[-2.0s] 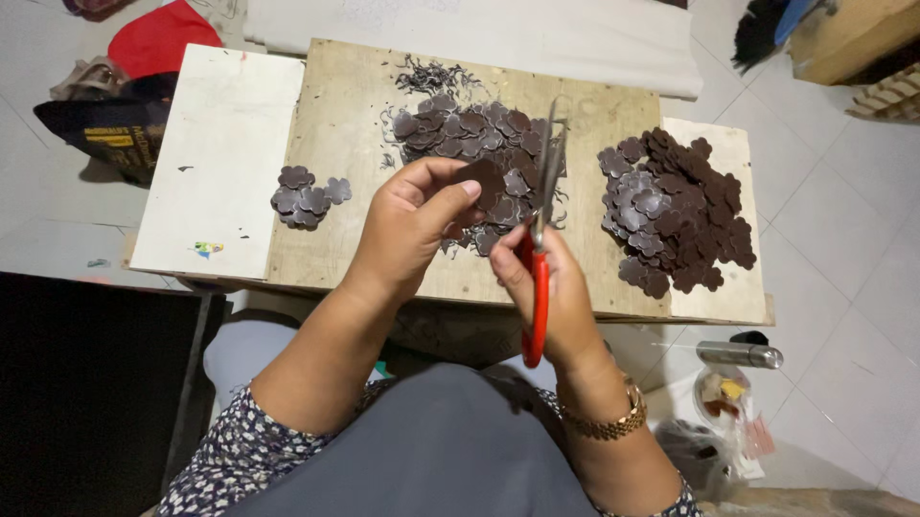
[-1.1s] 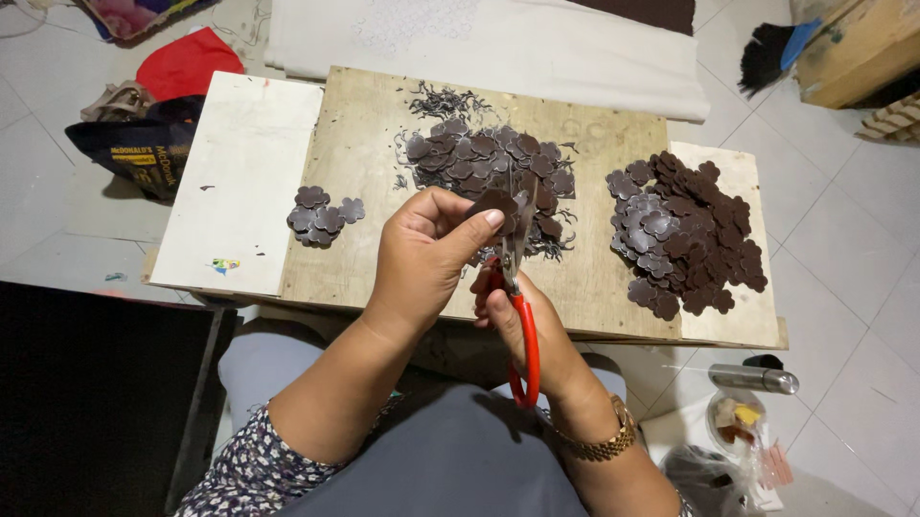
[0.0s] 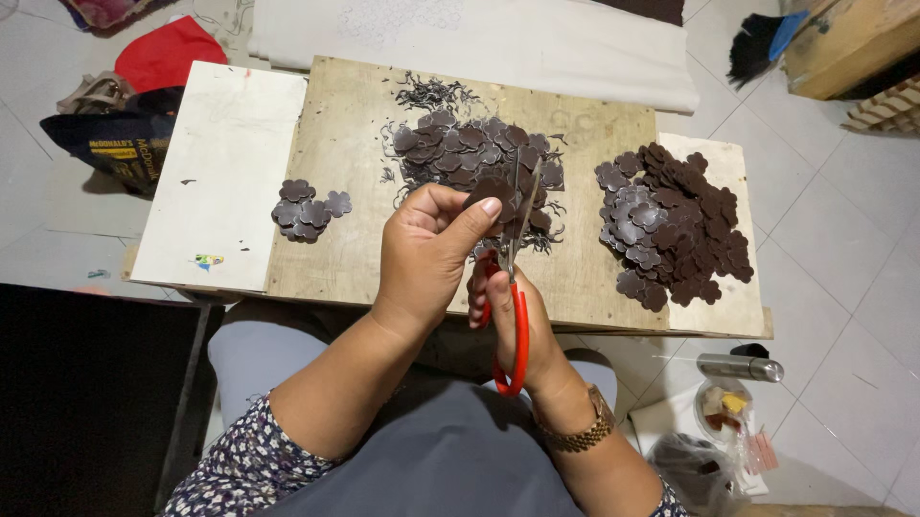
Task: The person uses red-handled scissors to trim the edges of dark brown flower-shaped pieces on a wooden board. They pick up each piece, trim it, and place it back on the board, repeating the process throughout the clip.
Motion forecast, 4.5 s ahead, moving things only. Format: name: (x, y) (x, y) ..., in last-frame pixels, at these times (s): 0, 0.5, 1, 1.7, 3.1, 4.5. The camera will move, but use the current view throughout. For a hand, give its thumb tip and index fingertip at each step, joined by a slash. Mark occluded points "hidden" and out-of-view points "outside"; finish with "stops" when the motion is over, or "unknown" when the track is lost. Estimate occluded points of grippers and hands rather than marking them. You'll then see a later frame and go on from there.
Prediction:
red-handled scissors: (507, 267) (497, 267) (497, 270) (494, 277) (490, 276) (499, 281)
dark brown flower-shaped piece: (493, 200) (473, 197) (469, 198) (461, 209) (454, 213) (480, 239)
left hand: (487, 207)/(478, 210) (470, 203)/(459, 199) (465, 205)/(456, 200) (461, 215)/(447, 199) (455, 219)/(438, 199) (476, 237)/(472, 239)
right hand: (503, 274)/(472, 283) (494, 275)/(475, 300) (493, 283)/(477, 306) (494, 296)/(475, 310) (483, 296)/(479, 316) (498, 296)/(470, 302)

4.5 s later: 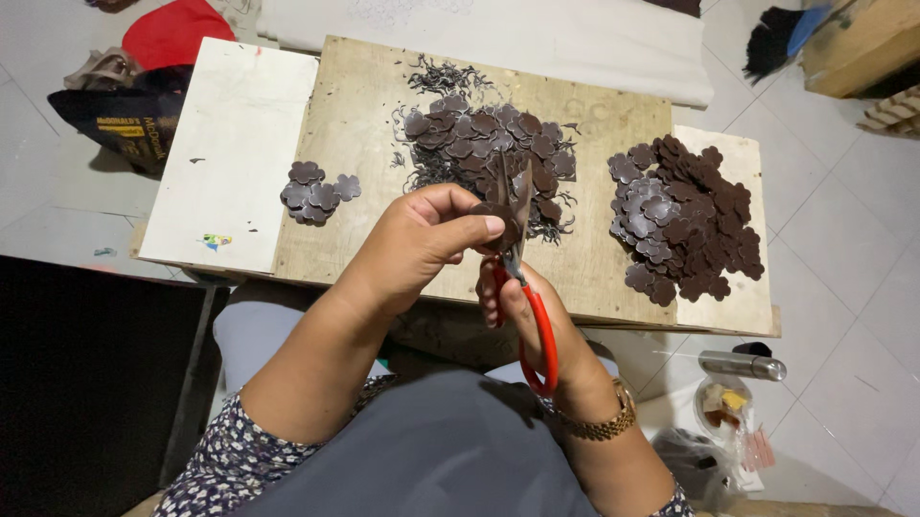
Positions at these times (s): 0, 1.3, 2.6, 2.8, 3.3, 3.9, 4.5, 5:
dark brown flower-shaped piece: (494, 225) (471, 210) (474, 213) (474, 214) (481, 203) (477, 200) stops
left hand: (491, 223)/(487, 226) (473, 208)/(470, 205) (474, 218)/(466, 189) (476, 219)/(468, 190) (471, 214)/(472, 185) (475, 212)/(466, 181) (479, 213)/(470, 185) (479, 210)/(465, 178)
right hand: (513, 284)/(482, 289) (501, 279)/(494, 305) (501, 295)/(473, 306) (502, 291)/(474, 305) (503, 275)/(476, 298) (500, 279)/(469, 298) (500, 291)/(465, 294) (497, 280)/(474, 304)

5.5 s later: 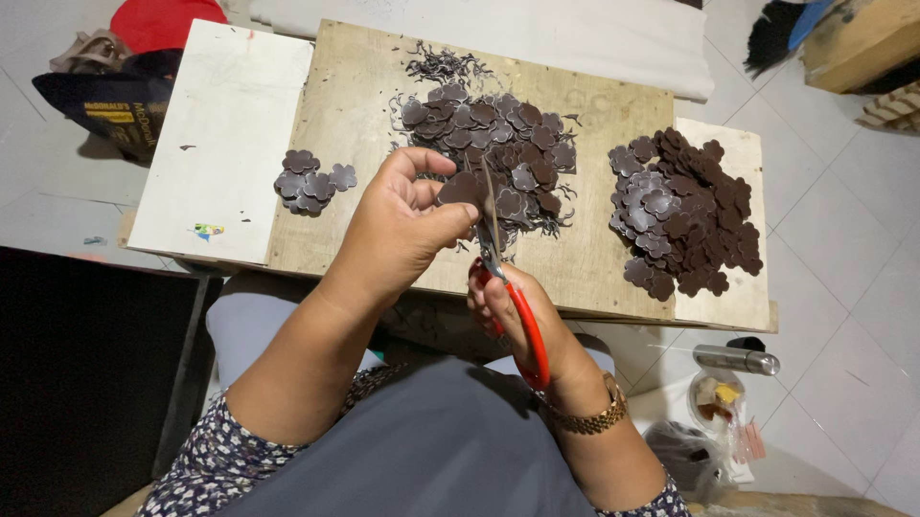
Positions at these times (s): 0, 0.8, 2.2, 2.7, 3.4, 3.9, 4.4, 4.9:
dark brown flower-shaped piece: (463, 194) (460, 198) (460, 200) (466, 209) (476, 220) (488, 226) (488, 220) (474, 219)
left hand: (470, 210)/(453, 168) (466, 208)/(447, 169) (459, 200)/(445, 183) (466, 213)/(452, 196) (477, 223)/(473, 219) (485, 225)/(482, 223) (487, 220)/(478, 221) (473, 212)/(469, 213)
right hand: (493, 283)/(478, 302) (489, 292)/(476, 312) (490, 282)/(470, 303) (500, 299)/(465, 304) (509, 296)/(459, 304) (517, 290)/(468, 306) (510, 274)/(476, 295) (504, 276)/(482, 301)

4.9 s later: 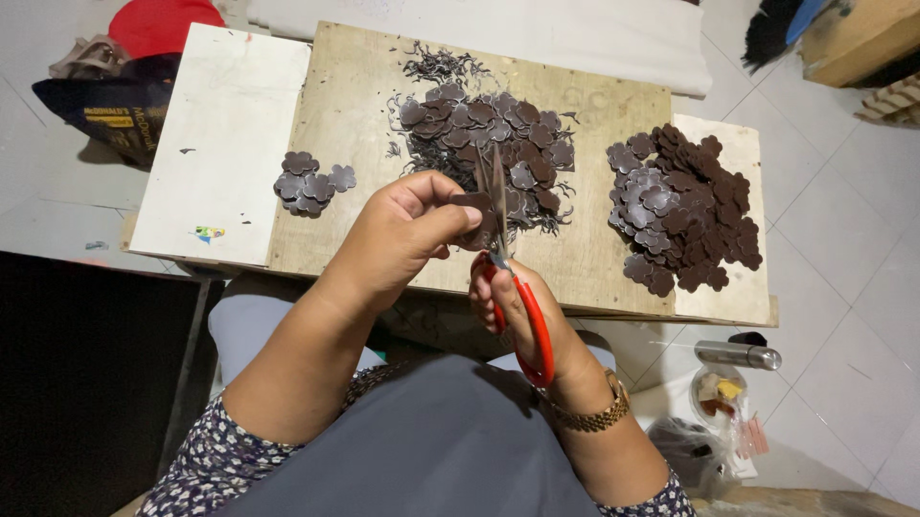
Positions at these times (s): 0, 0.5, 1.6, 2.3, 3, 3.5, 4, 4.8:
red-handled scissors: (500, 260) (493, 262) (489, 260) (482, 264) (491, 259) (483, 263) stops
dark brown flower-shaped piece: (473, 217) (462, 207) (451, 206) (439, 205) (441, 186) (449, 192) stops
left hand: (472, 210)/(468, 210) (465, 201)/(464, 206) (457, 202)/(458, 203) (449, 198)/(446, 203) (451, 191)/(455, 185) (456, 206)/(449, 184) stops
right hand: (503, 273)/(482, 299) (495, 282)/(473, 298) (491, 275)/(481, 306) (485, 282)/(475, 308) (489, 272)/(469, 297) (488, 283)/(466, 300) stops

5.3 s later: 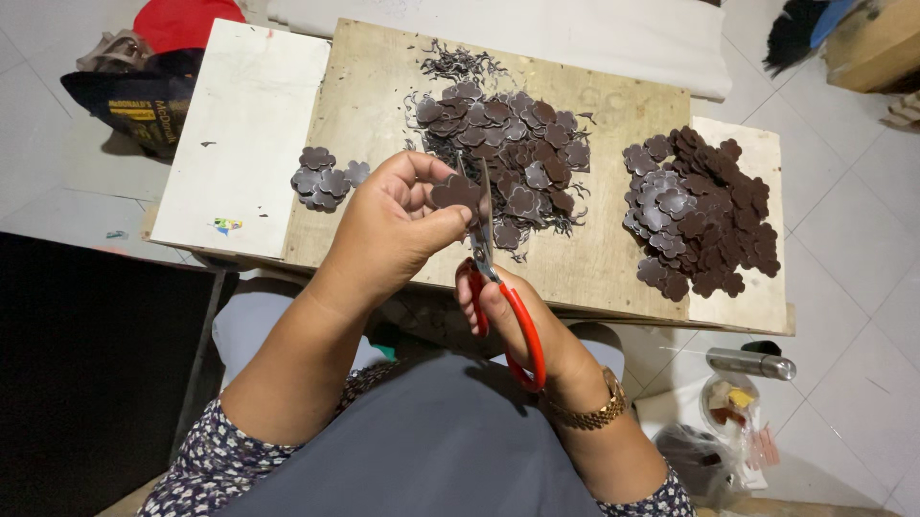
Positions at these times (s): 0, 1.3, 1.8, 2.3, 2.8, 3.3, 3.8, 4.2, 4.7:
red-handled scissors: (486, 269) (485, 267) (507, 268) (510, 258) (510, 249) (495, 261) stops
dark brown flower-shaped piece: (456, 195) (459, 200) (488, 219) (492, 210) (469, 200) (467, 195) (472, 194) (470, 194) (460, 188)
left hand: (463, 208)/(453, 179) (463, 207)/(451, 188) (486, 220)/(482, 220) (493, 213)/(485, 213) (468, 200)/(467, 190) (472, 196)/(471, 204) (478, 195)/(474, 204) (478, 192)/(472, 202) (466, 189)/(469, 184)
right hand: (493, 290)/(464, 304) (491, 286)/(463, 300) (517, 289)/(472, 300) (509, 272)/(485, 287) (509, 261)/(488, 283) (498, 280)/(468, 292) (498, 270)/(473, 291) (497, 266)/(475, 292) (490, 274)/(469, 292)

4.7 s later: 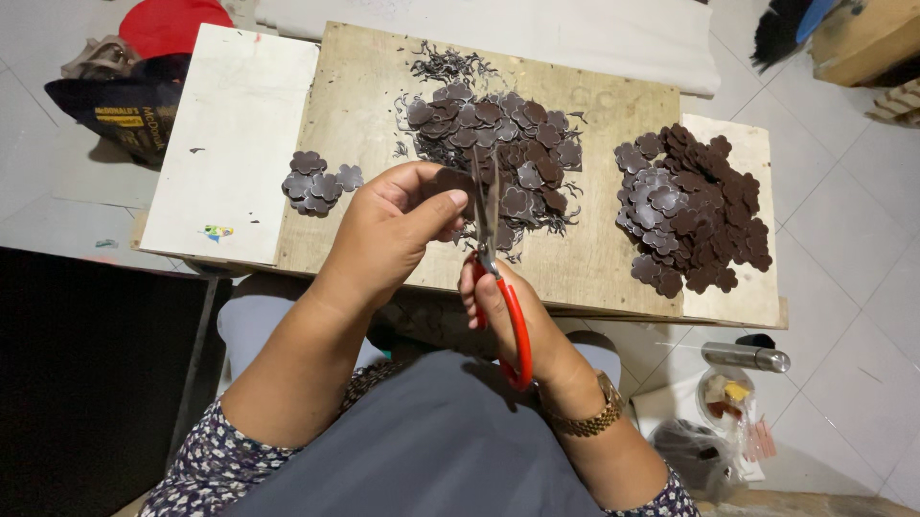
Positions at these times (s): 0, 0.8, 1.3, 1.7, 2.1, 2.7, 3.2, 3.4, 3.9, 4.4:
dark brown flower-shaped piece: (453, 191) (457, 194) (456, 195) (459, 200) (457, 198) (453, 199) (454, 202) (456, 202) (462, 207) (463, 216)
left hand: (459, 192)/(462, 187) (466, 207)/(451, 176) (462, 207)/(442, 177) (465, 216)/(443, 187) (457, 210)/(437, 179) (456, 214)/(432, 181) (459, 217)/(435, 185) (460, 216)/(438, 187) (466, 215)/(452, 205) (459, 221)/(458, 220)
right hand: (485, 277)/(465, 295) (484, 281)/(464, 302) (488, 280)/(472, 306) (491, 291)/(466, 303) (493, 294)/(471, 306) (487, 289)/(470, 303) (481, 292)/(468, 304) (480, 292)/(466, 304) (491, 292)/(465, 303) (492, 300)/(456, 307)

